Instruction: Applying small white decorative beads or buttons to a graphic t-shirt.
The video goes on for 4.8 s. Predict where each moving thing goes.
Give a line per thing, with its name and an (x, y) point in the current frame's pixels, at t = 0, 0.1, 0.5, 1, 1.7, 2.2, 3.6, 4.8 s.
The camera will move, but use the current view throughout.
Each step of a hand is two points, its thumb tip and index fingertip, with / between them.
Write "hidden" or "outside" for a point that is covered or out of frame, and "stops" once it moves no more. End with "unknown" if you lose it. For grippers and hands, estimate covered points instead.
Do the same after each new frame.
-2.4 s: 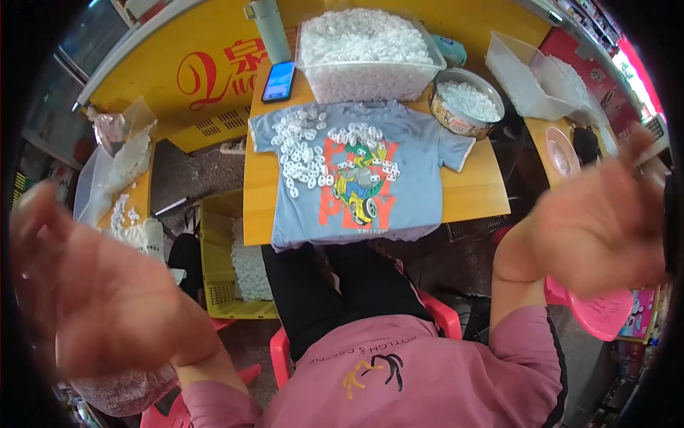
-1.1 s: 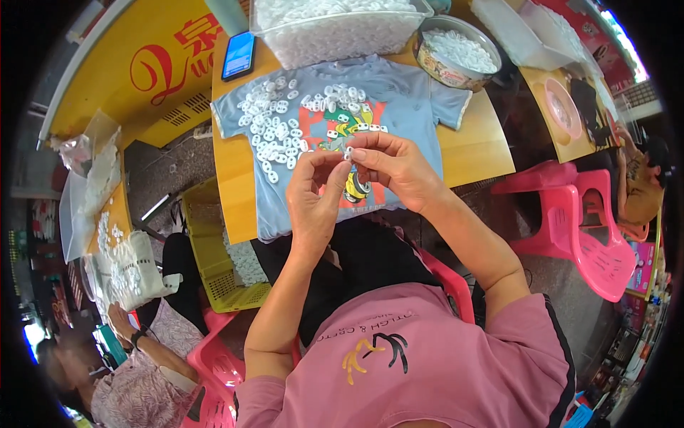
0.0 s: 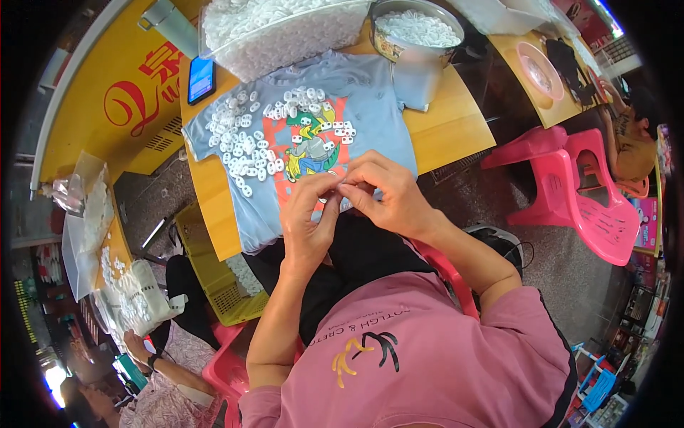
small white plastic base piece: (337, 188) (334, 187) (325, 182) (310, 179) (310, 182) (307, 183) (308, 184) (312, 174)
left hand: (338, 195)/(338, 179) (342, 200)/(342, 185) (323, 190)/(326, 178) (308, 183)/(309, 176) (309, 186)/(309, 179) (308, 188)/(308, 181) (308, 189)/(308, 181) (310, 179)/(314, 174)
right hand: (349, 190)/(352, 183) (353, 193)/(357, 188) (365, 114)/(366, 111) (364, 114)/(362, 108) (370, 114)/(374, 109) (365, 107)/(371, 101) (364, 107)/(366, 103) (364, 96)/(360, 102)

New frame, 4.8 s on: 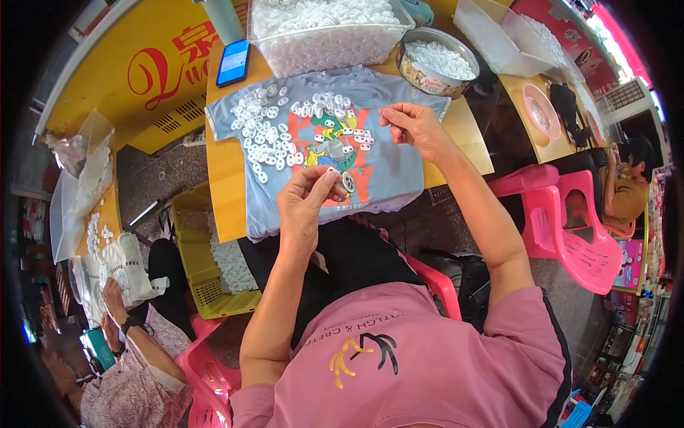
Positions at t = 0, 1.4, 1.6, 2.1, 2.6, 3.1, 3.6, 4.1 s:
small white plastic base piece: (332, 170) (343, 166) (343, 166) (345, 169) (350, 185) (349, 183) (329, 180) (310, 178)
left hand: (330, 173)/(333, 171) (344, 170)/(340, 169) (345, 172)/(343, 172) (345, 174)/(343, 174) (350, 189)/(345, 188) (348, 185)/(347, 186) (331, 176)/(331, 178) (310, 180)/(311, 180)
right hand: (387, 111)/(380, 116) (354, 159)/(353, 163) (353, 163)/(355, 170) (357, 168)/(360, 166) (357, 188)/(363, 183) (361, 184)/(364, 178) (342, 169)/(344, 165) (338, 114)/(347, 110)

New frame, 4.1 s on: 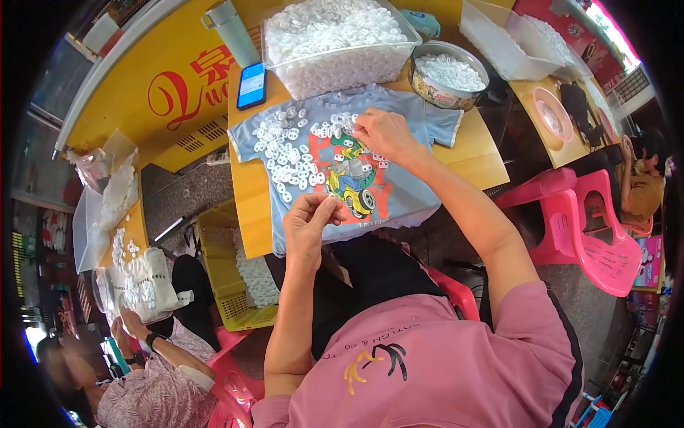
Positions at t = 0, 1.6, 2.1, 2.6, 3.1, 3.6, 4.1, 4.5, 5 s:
small white plastic base piece: (331, 197) (345, 190) (350, 187) (351, 187) (351, 185) (355, 187) stops
white oval plastic cap: hidden (357, 167) (356, 172) (356, 174) (358, 172) (362, 175) stops
left hand: (332, 199)/(332, 199) (341, 193)/(339, 190) (349, 190)/(349, 188) (351, 189)/(350, 190) (351, 186)/(350, 188) (354, 188)/(354, 191) (357, 189)/(356, 191) stops
right hand: (356, 133)/(364, 129) (364, 170)/(355, 159) (366, 170)/(353, 164) (368, 171)/(355, 166) (369, 171)/(359, 165) (373, 174)/(361, 169) (373, 180)/(364, 173) stops

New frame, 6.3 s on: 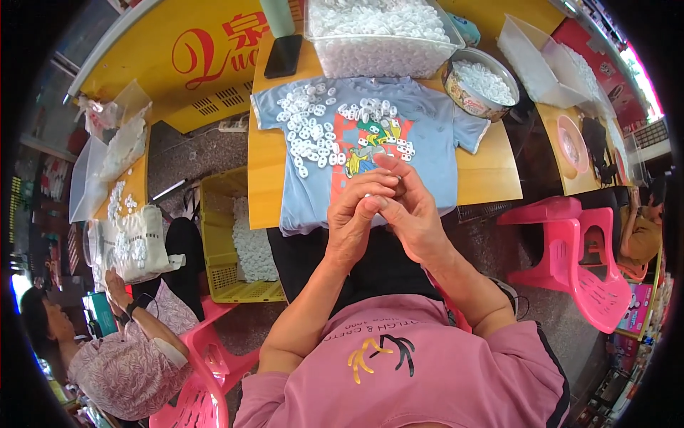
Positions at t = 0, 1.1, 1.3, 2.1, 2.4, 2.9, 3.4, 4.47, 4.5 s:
small white plastic base piece: hidden hidden (363, 158) (388, 184) (391, 180) (391, 178) (378, 173) stops
left hand: (374, 202)/(389, 190) (352, 167)/(350, 154) (364, 165)/(361, 156) (385, 192)/(386, 177) (390, 188)/(388, 182) (389, 182)/(387, 183) (378, 174)/(376, 176) (383, 176)/(383, 176) (384, 176)/(383, 176)
right hand: (380, 196)/(382, 155) (375, 131)/(377, 126) (379, 131)/(376, 130) (395, 173)/(395, 183) (399, 180)/(398, 189) (403, 179)/(401, 179) (420, 137)/(424, 133) (399, 162)/(392, 166) (399, 162)/(391, 166)

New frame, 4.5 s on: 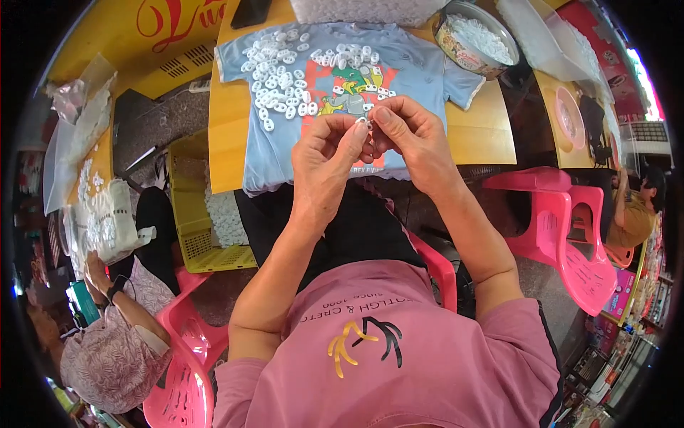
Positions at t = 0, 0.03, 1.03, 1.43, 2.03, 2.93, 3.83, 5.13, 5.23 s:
small white plastic base piece: (361, 122) (361, 123) (354, 125) (347, 124) (355, 134) (366, 145) (326, 146) (314, 144) (305, 141)
left hand: (361, 126)/(360, 127) (361, 127)/(360, 127) (355, 131)/(353, 131) (345, 127)/(346, 129) (355, 136)/(355, 140) (364, 144)/(362, 148) (324, 146)/(326, 150) (311, 147)/(316, 148) (306, 146)/(311, 144)
right hand: (381, 110)/(372, 116) (381, 111)/(371, 116) (367, 117)/(364, 123) (364, 117)/(359, 124) (367, 131)/(373, 129) (377, 146)/(380, 144) (336, 90)/(338, 84) (316, 111)/(318, 101) (317, 108)/(320, 104)

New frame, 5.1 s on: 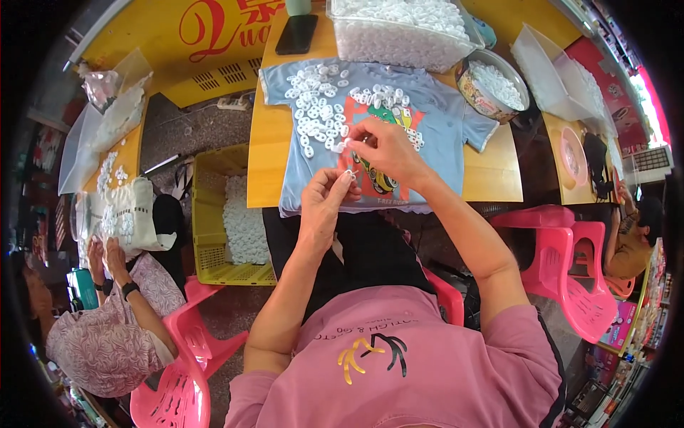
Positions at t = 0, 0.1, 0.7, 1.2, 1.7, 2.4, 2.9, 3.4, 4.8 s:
small white plastic base piece: (349, 173) (342, 169) (362, 164) (363, 159) (359, 165) (365, 167) (370, 166) (371, 166) hidden
white oval plastic cap: (346, 142) (352, 139) (369, 139) (377, 150) (381, 148) (386, 154) (384, 158) (378, 160) hidden
left hand: (347, 175)/(350, 177) (343, 174)/(346, 173) (361, 170)/(362, 164) (362, 162)/(364, 161) (357, 170)/(359, 163) (365, 171)/(366, 168) (369, 169)/(369, 169) (372, 168)/(371, 172) (364, 189)/(380, 181)
right hand: (352, 144)/(354, 135) (355, 141)/(356, 138) (377, 146)/(370, 139) (390, 154)/(375, 142) (396, 152)/(380, 136) (397, 156)/(383, 144) (396, 161)/(382, 150) (388, 167)/(380, 152) (372, 185)/(369, 143)

